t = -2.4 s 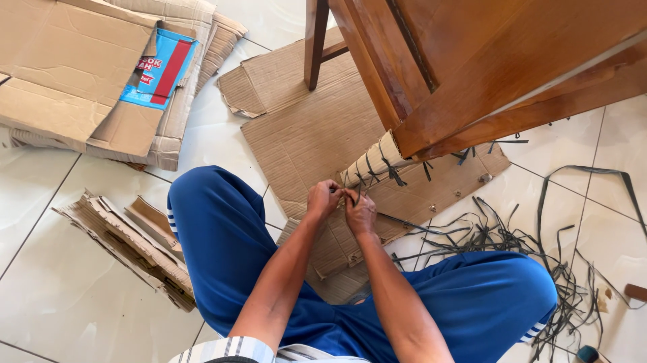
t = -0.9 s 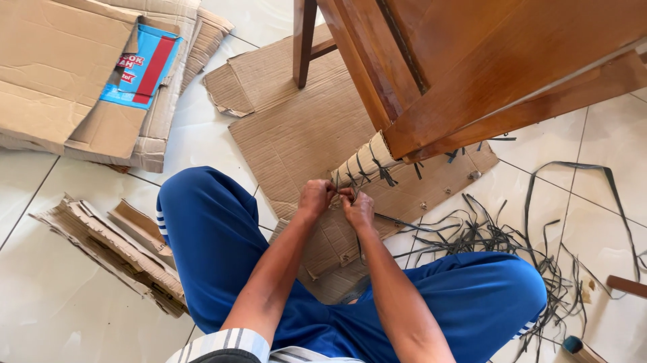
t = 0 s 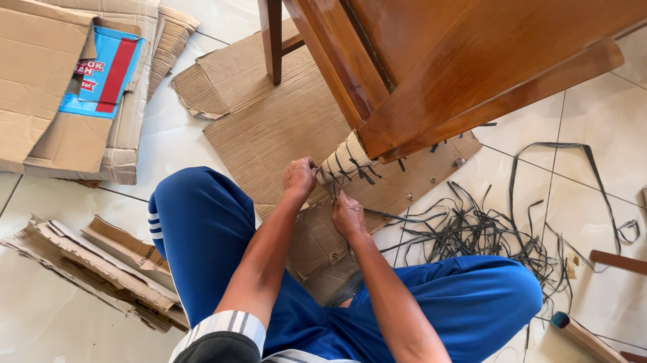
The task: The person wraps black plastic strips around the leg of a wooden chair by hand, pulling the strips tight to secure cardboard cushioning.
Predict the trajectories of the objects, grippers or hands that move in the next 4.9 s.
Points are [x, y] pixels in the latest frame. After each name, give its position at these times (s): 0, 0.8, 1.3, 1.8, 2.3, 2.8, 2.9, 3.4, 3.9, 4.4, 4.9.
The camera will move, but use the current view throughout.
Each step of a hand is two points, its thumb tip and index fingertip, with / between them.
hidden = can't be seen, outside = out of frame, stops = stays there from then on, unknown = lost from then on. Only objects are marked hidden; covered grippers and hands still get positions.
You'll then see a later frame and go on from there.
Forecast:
left hand: [314, 170]/[316, 170] [328, 191]/[325, 186] [323, 192]/[326, 187] [326, 186]/[324, 182] [308, 170]/[322, 177] [324, 177]/[323, 179] [323, 177]/[322, 180] [325, 180]/[323, 182] [325, 189]/[325, 181] [321, 185]/[323, 179] [320, 184]/[322, 180]
right hand: [335, 201]/[337, 201] [330, 199]/[326, 195] [329, 179]/[332, 178] [328, 187]/[327, 183] [327, 182]/[327, 181] [327, 185]/[327, 183] [328, 183]/[332, 182] [330, 185]/[328, 181] [330, 188]/[327, 184] [328, 189]/[330, 190] [332, 184]/[333, 184]

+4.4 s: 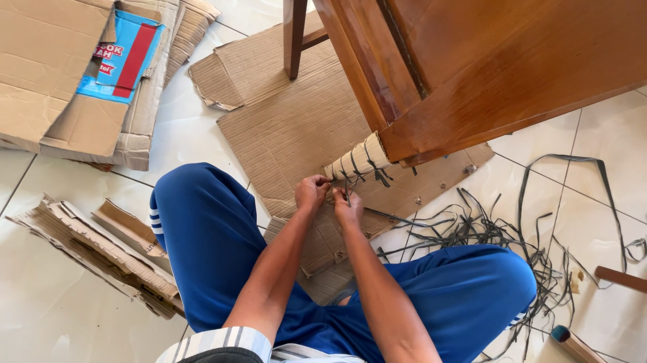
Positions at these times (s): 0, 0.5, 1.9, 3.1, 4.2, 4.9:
wooden chair: [450, 66] [450, 66] [450, 66] [452, 11] [354, 15] [365, 23]
black plastic strip: [335, 178] [334, 180] [360, 172] [360, 172] hidden hidden
left hand: [327, 185]/[329, 179] [326, 185]/[328, 181] [354, 70]/[354, 53] outside [201, 77]/[137, 70] [203, 96]/[201, 70]
right hand: [334, 190]/[335, 191] [338, 185]/[340, 185] [441, 139]/[481, 135] [459, 117]/[503, 103] [450, 146]/[462, 122] [383, 157]/[447, 123]

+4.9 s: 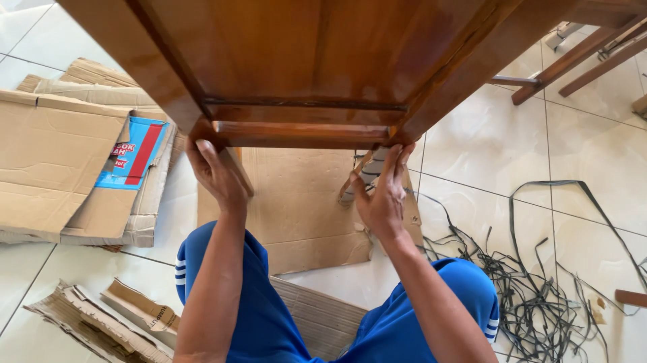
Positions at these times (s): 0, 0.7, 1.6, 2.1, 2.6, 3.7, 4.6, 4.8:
wooden chair: [308, 76] [345, 61] [365, 84] [316, 89] stops
long black plastic strip: hidden hidden hidden hidden [463, 207] [418, 230] [403, 229] [402, 237]
left hand: [200, 140]/[199, 124] [297, 166]/[290, 146] [320, 201]/[325, 206] [355, 258]/[355, 248] [336, 285]/[344, 261] [358, 270]/[360, 255] [358, 272]/[367, 266] [355, 293]/[360, 292]
right hand: [353, 176]/[399, 141] [429, 132]/[459, 94] [405, 219]/[403, 205] [428, 250]/[430, 242] [453, 233]/[459, 231] [389, 275]/[388, 273] [384, 260]/[379, 255] [409, 247]/[404, 249]

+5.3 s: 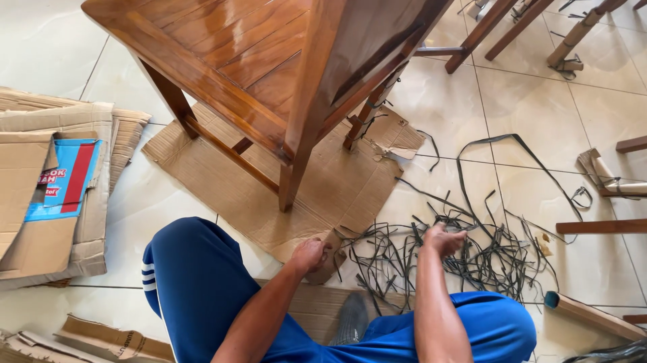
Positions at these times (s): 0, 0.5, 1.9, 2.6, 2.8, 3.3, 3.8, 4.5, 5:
long black plastic strip: [430, 207] [428, 187] hidden hidden hidden hidden hidden hidden hidden
narrow folded cardboard strip: hidden hidden outside outside outside [59, 320] [112, 254] [121, 292] [121, 292]
wide curled cardboard piece: [45, 351] [45, 351] [45, 351] [45, 351] [45, 351] [45, 351] [45, 351] [50, 347] [70, 332]
left hand: [327, 255]/[326, 250] [310, 256]/[312, 251] [147, 320]/[137, 318] outside outside [88, 342]/[80, 338] [112, 291]/[97, 289] [89, 349]/[71, 352] [92, 354]/[82, 355]
right hand: [444, 222]/[466, 228] [329, 226]/[338, 211] [165, 328]/[162, 317] [158, 341]/[157, 330] [156, 342]/[154, 332] [150, 330]/[151, 320] [128, 269]/[115, 267] [150, 297]/[152, 283] [152, 312]/[151, 302]

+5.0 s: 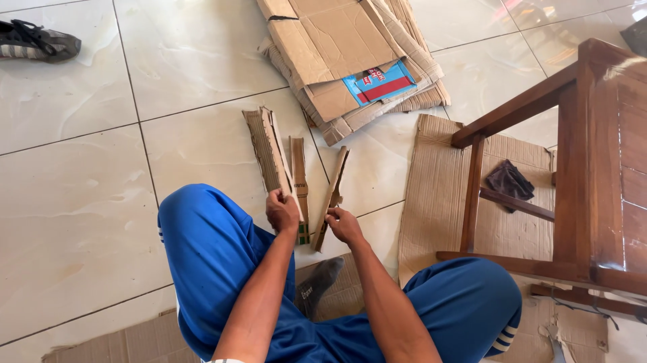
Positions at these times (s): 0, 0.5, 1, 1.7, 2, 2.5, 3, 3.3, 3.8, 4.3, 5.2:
wide curled cardboard piece: [275, 164] [293, 168] [295, 143] [385, 177] [408, 192] [454, 244] [505, 284] [513, 264] [529, 269] [519, 265] [515, 271]
left hand: [286, 197]/[283, 190] [304, 196]/[307, 204] [303, 189]/[305, 174] [348, 211]/[356, 198] [367, 213]/[374, 193] [450, 255]/[471, 231] [502, 292]/[523, 269] [514, 279]/[523, 254] [520, 275]/[538, 261] [524, 273]/[540, 258] [523, 290]/[540, 250]
right hand: [326, 218]/[327, 212] [326, 215]/[328, 208] [330, 209]/[330, 204] [404, 181]/[398, 181] [408, 202]/[412, 195] [451, 249]/[451, 242] [498, 292]/[500, 285] [514, 282]/[514, 283] [528, 265]/[558, 274] [515, 264]/[527, 275] [518, 282]/[550, 287]

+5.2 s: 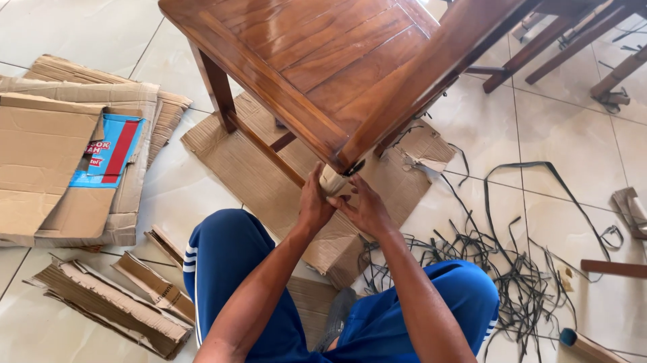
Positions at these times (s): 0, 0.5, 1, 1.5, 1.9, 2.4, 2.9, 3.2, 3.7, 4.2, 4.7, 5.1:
wide curled cardboard piece: [333, 182] [327, 176] [327, 176] [327, 176] [327, 176] [327, 176] [327, 176] [327, 176] [327, 176] [331, 165] [342, 172] [345, 171]
thin black plastic strip: hidden hidden hidden [408, 255] [414, 256] [402, 245] [388, 243] [411, 219] [429, 215] [421, 170] [365, 171] [361, 176]
left hand: [341, 198]/[321, 161] [374, 254]/[366, 246] [373, 278]/[374, 269] [360, 271]/[361, 262] [362, 271]/[362, 261] [370, 262]/[366, 253] [367, 260]/[366, 253] [383, 241]/[386, 233] [398, 228]/[403, 220] [354, 197]/[347, 186] [350, 183]/[337, 157] [347, 187]/[344, 168]
right hand: [330, 201]/[352, 175] [368, 237]/[377, 226] [392, 267]/[399, 265] [398, 261]/[407, 256] [415, 263]/[417, 261] [412, 249]/[413, 243] [396, 252]/[394, 248] [420, 223]/[427, 215] [436, 213]/[439, 217] [430, 187]/[428, 182] [367, 172]/[363, 169] [343, 184]/[356, 172]

